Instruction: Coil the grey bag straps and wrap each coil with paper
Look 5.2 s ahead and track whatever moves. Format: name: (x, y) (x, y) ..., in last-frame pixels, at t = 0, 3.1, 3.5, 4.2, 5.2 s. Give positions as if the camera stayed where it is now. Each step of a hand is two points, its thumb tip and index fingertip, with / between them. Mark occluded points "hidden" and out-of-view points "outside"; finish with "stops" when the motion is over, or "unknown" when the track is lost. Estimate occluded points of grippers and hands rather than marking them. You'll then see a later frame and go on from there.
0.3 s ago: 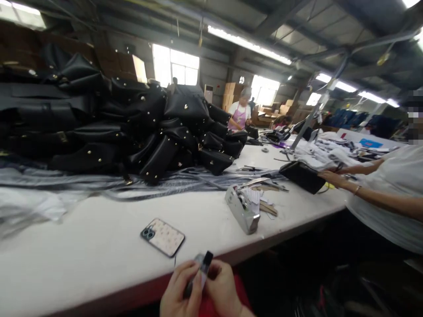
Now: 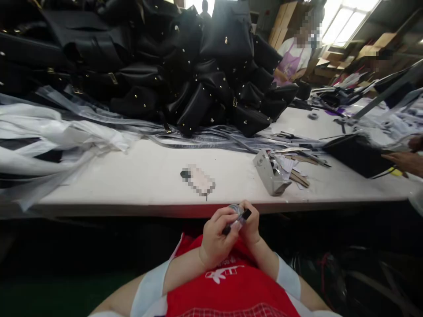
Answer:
grey plastic-sleeved bag strap: hidden (256, 222) (238, 225) (217, 246) (242, 207)
left hand: (235, 222)/(239, 217) (183, 225)/(182, 226) (219, 237)/(208, 251) (226, 246)/(217, 259) (238, 200)/(242, 203)

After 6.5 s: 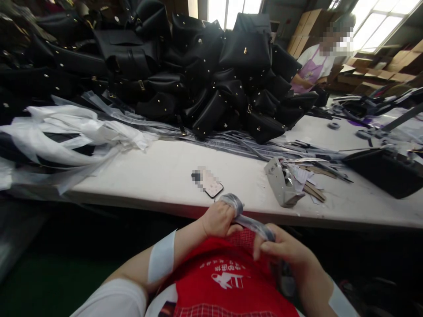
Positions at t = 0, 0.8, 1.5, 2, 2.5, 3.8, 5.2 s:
grey plastic-sleeved bag strap: (238, 211) (218, 172) (227, 193) (238, 201) (236, 211) (242, 245) (235, 250)
left hand: (247, 223)/(242, 215) (207, 156)/(224, 163) (220, 173)/(228, 196) (250, 212)/(237, 210) (231, 190)/(244, 208) (248, 238)/(241, 245) (241, 235)/(241, 240)
right hand: (256, 245)/(251, 259) (243, 221)/(239, 215) (257, 216)/(249, 223) (251, 220)/(249, 230) (245, 207)/(236, 216) (306, 178)/(305, 179) (243, 189)/(244, 191)

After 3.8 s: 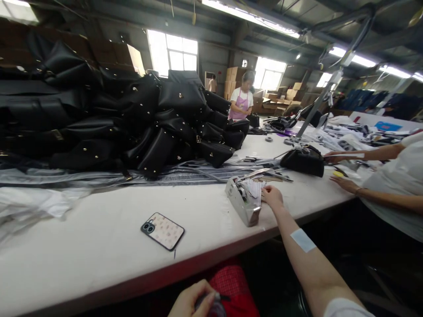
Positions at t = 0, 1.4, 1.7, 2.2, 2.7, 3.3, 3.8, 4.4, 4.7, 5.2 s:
grey plastic-sleeved bag strap: (213, 306) outside outside outside (204, 316) outside (205, 312) (203, 312) (205, 312) outside
white and brown paper strip: hidden (200, 224) (201, 222) (203, 215) (202, 226) (212, 266) (220, 279) (229, 315) outside (216, 302)
left hand: (217, 292)/(214, 305) (208, 292)/(211, 299) (207, 290)/(210, 297) (205, 292)/(208, 297) (207, 292)/(210, 298) (205, 289)/(204, 303) (206, 279)/(208, 294) (203, 277)/(212, 288) (204, 279)/(211, 289) (213, 303)/(214, 305)
right hand: (261, 190)/(261, 191) (209, 223)/(210, 224) (210, 221)/(212, 223) (212, 215)/(212, 217) (208, 226)/(213, 229) (216, 279)/(208, 252) (229, 272)/(233, 294) (215, 312)/(216, 311) outside (212, 281)/(219, 288)

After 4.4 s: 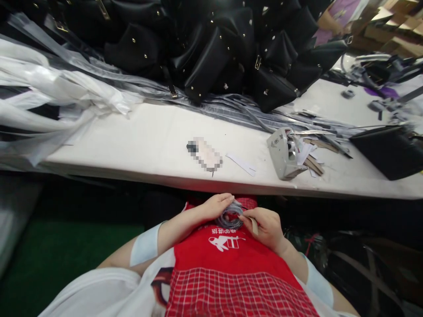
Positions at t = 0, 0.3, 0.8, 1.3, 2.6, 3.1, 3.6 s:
grey plastic-sleeved bag strap: (231, 215) (231, 215) (235, 220) (233, 221) (238, 201) stops
white and brown paper strip: (252, 225) (241, 228) (243, 214) (241, 209) (240, 201) stops
left hand: (237, 197)/(239, 206) (236, 198)/(237, 205) (242, 214)/(241, 215) (237, 211)/(236, 214) (242, 205)/(241, 193) unknown
right hand: (242, 218)/(241, 218) (234, 222)/(233, 222) (243, 202)/(245, 208) (241, 206)/(238, 210) (294, 178)/(293, 168) (303, 158)/(298, 164) (289, 181)/(286, 188)

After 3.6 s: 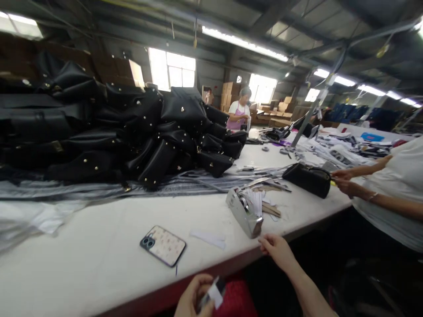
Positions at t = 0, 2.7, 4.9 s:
left hand: (219, 291)/(215, 276) (170, 256)/(170, 245) outside
right hand: (257, 236)/(259, 244) (219, 247)/(222, 254) (275, 287)/(272, 279)

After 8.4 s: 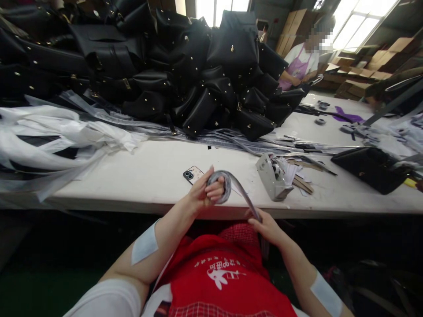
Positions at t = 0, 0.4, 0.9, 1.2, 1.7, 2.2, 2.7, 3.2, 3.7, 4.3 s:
grey plastic-sleeved bag strap: (223, 186) (234, 204) (230, 213) (224, 235) (215, 247) (219, 232) (217, 245) (220, 244) (219, 244) (223, 250)
white and brown paper strip: (232, 186) (232, 186) (232, 186) (232, 186) (226, 183) (235, 175) (238, 231) (236, 231) (231, 246) (231, 236)
left hand: (216, 168)/(225, 183) (243, 212)/(233, 216) (227, 190)/(233, 214) (226, 214)/(231, 214) (216, 226)/(218, 234) (216, 224)/(217, 231) (219, 220)/(226, 229) (222, 221)/(228, 230) (220, 222)/(225, 229) (230, 239)/(230, 242)
right hand: (247, 217)/(246, 222) (248, 205)/(249, 221) (238, 209)/(230, 213) (224, 226)/(226, 224) (233, 187)/(234, 190) (239, 183)/(242, 188) (242, 229)/(238, 237) (237, 234)/(234, 235) (227, 247)/(230, 254) (229, 221)/(237, 231)

